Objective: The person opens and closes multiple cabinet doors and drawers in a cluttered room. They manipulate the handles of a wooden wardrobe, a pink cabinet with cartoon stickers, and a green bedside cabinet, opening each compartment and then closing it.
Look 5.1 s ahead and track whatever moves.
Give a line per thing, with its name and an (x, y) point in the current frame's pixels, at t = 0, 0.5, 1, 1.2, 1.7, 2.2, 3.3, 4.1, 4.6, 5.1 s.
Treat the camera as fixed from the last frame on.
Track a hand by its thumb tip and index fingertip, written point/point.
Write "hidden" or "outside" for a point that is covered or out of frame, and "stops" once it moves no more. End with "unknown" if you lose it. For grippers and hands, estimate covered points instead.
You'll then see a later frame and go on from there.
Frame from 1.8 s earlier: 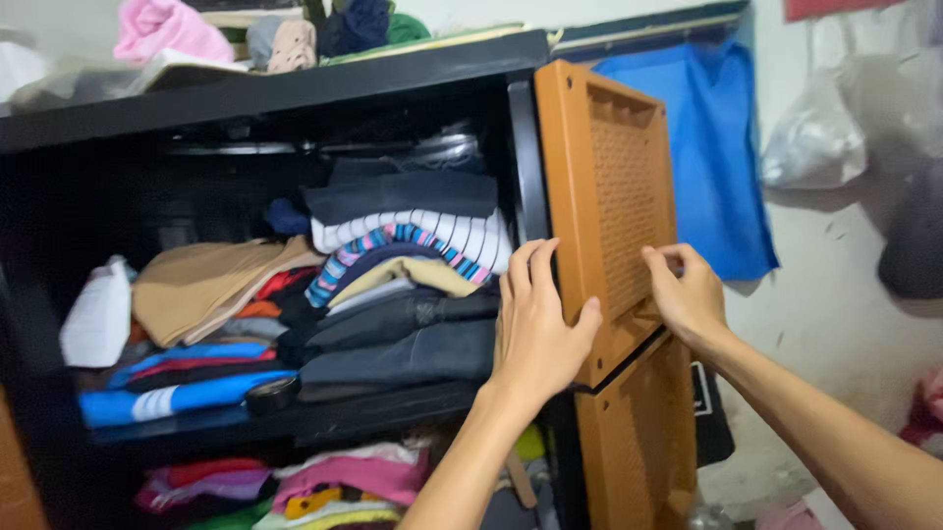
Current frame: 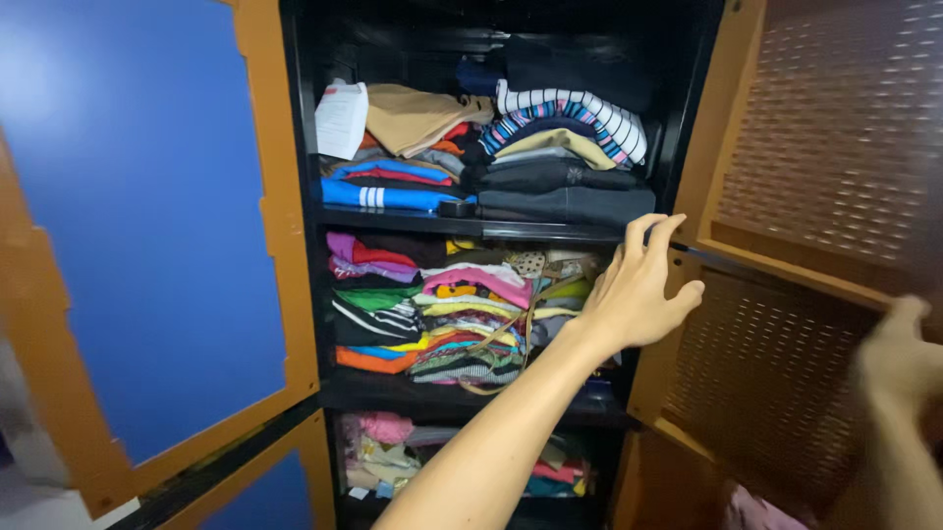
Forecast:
brown perforated wardrobe door: (832, 140) (757, 128) (743, 155) hidden hidden hidden hidden hidden hidden hidden
orange wardrobe door with blue panel: (147, 228) (147, 228) (147, 228) (147, 228) (243, 220) (264, 283) (356, 445) (372, 470) hidden hidden
left hand: (700, 289)/(675, 212) (653, 326)/(631, 234) (567, 340)/(553, 265) (346, 339)/(338, 303) (25, 344)/outside (58, 379)/(87, 381) (222, 477)/(243, 483) outside/(313, 519) (168, 528)/(173, 521) (158, 504)/(149, 499)
right hand: (890, 314)/outside (692, 298)/(759, 303) (657, 326)/(751, 327) (483, 356)/(531, 347) (74, 366)/(90, 357) outside (103, 431)/(124, 412) (176, 477)/(198, 464) (205, 496)/(200, 506) (225, 510)/(214, 526)

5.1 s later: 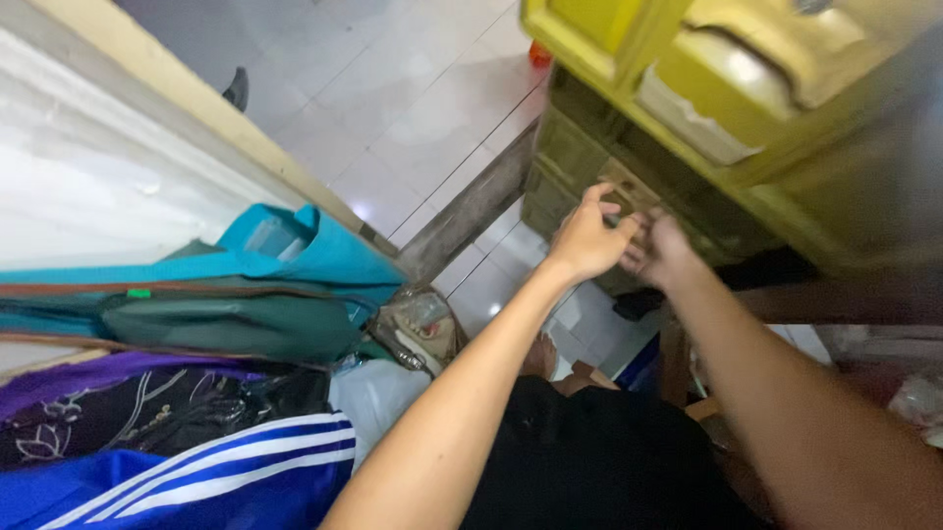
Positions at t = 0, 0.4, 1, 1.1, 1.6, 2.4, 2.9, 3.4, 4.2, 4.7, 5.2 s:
yellow-green drawer with documents: (571, 247) (571, 247) (571, 247) (571, 247) (571, 247) (567, 248) (558, 249) (528, 282) (530, 274) hidden hidden
yellow-green drawer with pink, grey and beige clothes: (590, 223) (590, 223) (590, 223) (590, 223) (590, 223) (590, 223) (590, 223) (590, 223) (586, 222) (546, 276) (532, 274)
left hand: (634, 222)/(605, 184) (566, 238)/(541, 206) (562, 258)/(547, 240) (546, 266)/(531, 252) (527, 291)/(517, 281) (525, 294)/(519, 287) (512, 280)/(506, 273) (516, 294)/(509, 279) (539, 267)/(529, 258) (525, 265)/(507, 267) (542, 258)/(529, 252)
right hand: (654, 211)/(629, 217) (687, 195)/(644, 176) (655, 205)/(618, 211) (623, 219)/(594, 226) (574, 261)/(552, 261) (597, 253)/(579, 246) (593, 270)/(572, 248) (546, 297)/(527, 292) (627, 237)/(600, 219) (558, 294)/(537, 282) (600, 271)/(574, 258)

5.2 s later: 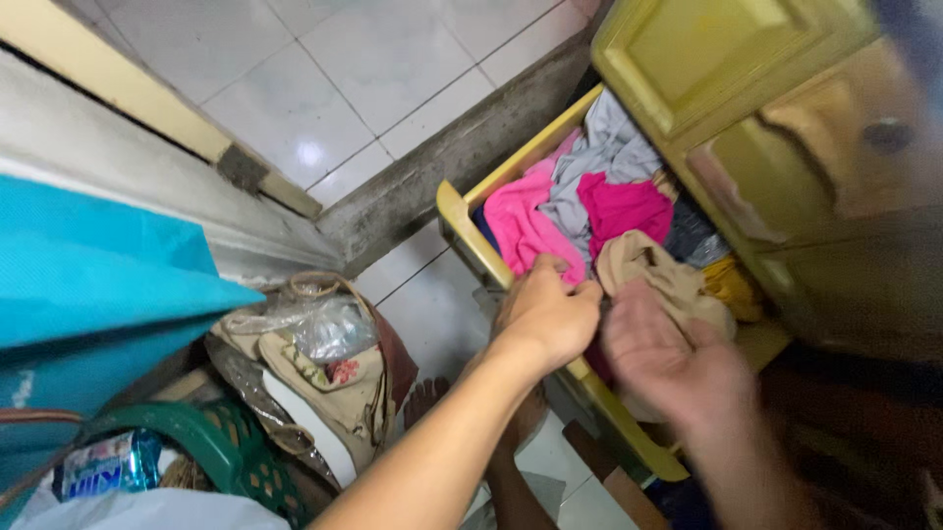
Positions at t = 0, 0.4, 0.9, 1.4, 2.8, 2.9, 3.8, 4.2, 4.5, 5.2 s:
yellow-green drawer with magenta garment: (796, 162) (811, 152) (789, 165) (747, 316) (651, 417) stops
left hand: (592, 284)/(557, 262) (658, 233)/(617, 213) (699, 184)/(647, 189) (750, 217)/(607, 133) (742, 459)/(720, 270) outside unknown
right hand: (697, 323)/(642, 286) (894, 218)/(795, 183) (907, 257)/(812, 190) (809, 394)/(673, 327) outside outside unknown

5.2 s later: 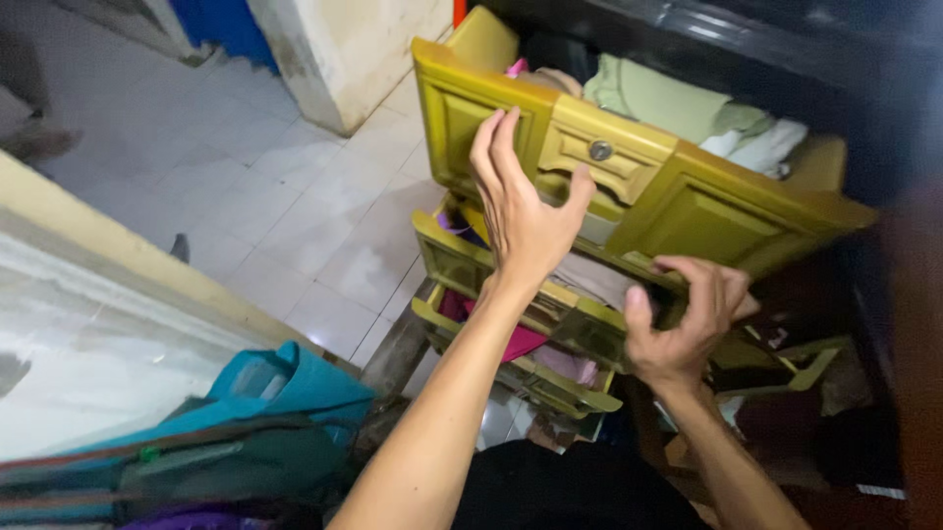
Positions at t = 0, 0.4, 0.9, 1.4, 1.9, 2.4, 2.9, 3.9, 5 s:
left hand: (579, 168)/(507, 109) (652, 178)/(584, 83) (653, 186)/(588, 97) (847, 383)/(856, 347) outside unknown
right hand: (631, 284)/(660, 259) (615, 253)/(670, 195) (618, 272)/(662, 206) (762, 440)/(811, 394) outside unknown

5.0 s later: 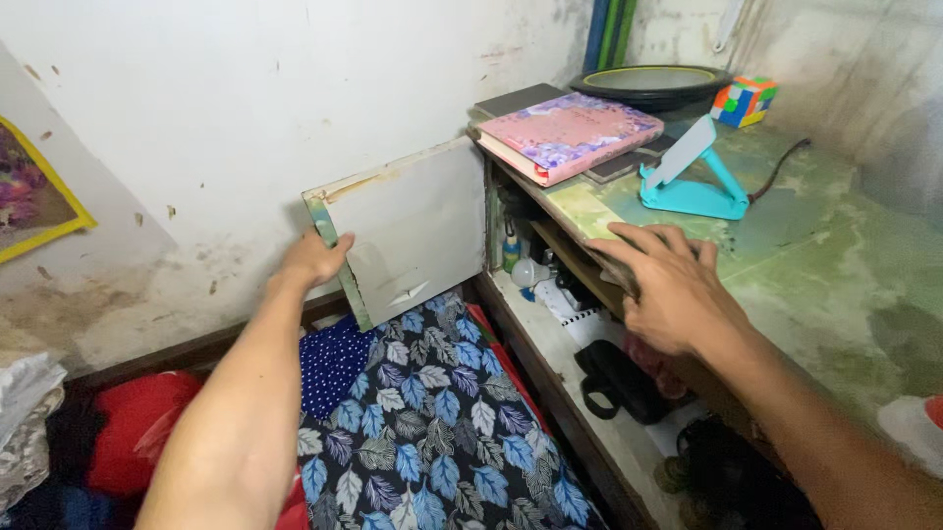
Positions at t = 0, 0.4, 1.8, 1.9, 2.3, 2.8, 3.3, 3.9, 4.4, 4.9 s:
green marbled cabinet door with white inside: (405, 236) (436, 256) (620, 522) stops
brown cabinet door: outside outside outside outside outside (693, 478) (686, 440) (708, 463) (636, 403) (636, 403)
left hand: (352, 238)/(325, 234) (411, 272)/(387, 266) outside outside outside (610, 370)/(568, 282) (559, 338)/(540, 336) (614, 314)/(584, 323) outside unknown
right hand: (633, 310)/(593, 242) (628, 305)/(593, 244) (669, 379)/(676, 311) (688, 411)/(692, 344) (749, 488)/(738, 404) (724, 471)/(727, 366) (734, 456)/(717, 352) (746, 451)/(721, 362) outside unknown

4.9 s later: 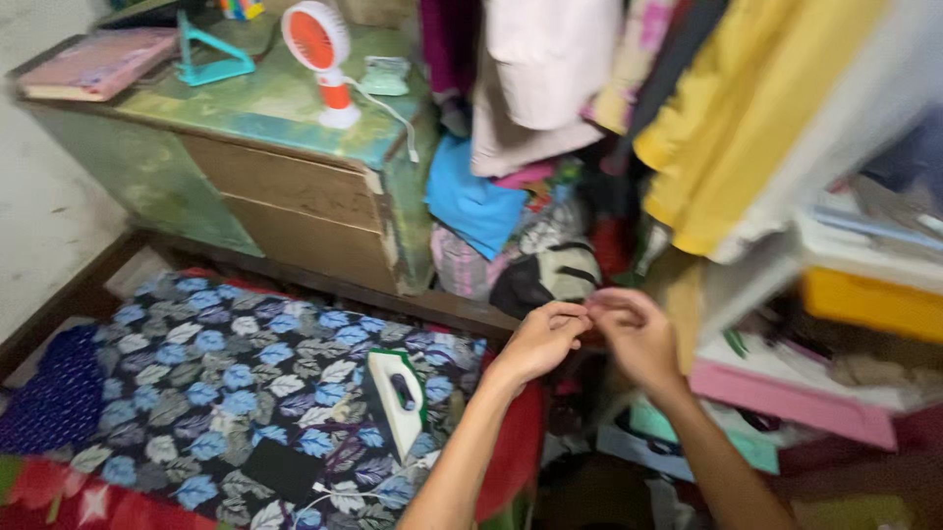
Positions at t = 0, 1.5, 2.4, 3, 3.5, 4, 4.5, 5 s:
yellow ribbed flap door: (877, 302) (927, 384) (863, 336) stops
pink ribbed flap door: (793, 402) hidden (790, 399) (795, 460) (747, 429) (740, 396) stops
mint green flap door: (707, 437) (707, 437) (707, 437) (707, 437) (707, 437) (707, 437) (685, 429) (688, 428)
left hand: (580, 324)/(584, 318) (719, 444)/(694, 434) (744, 448)/(716, 429) (755, 493)/(726, 470) (776, 528)/(747, 496) (746, 505)/(719, 479) (735, 512)/(708, 488) (731, 508)/(708, 490)
right hand: (597, 307)/(599, 290) (873, 454)/(854, 440) (815, 385)/(796, 382) outside/(796, 526) (762, 466)/(751, 469) (806, 431)/(761, 407) (797, 429)/(742, 409) (780, 411)/(733, 396)

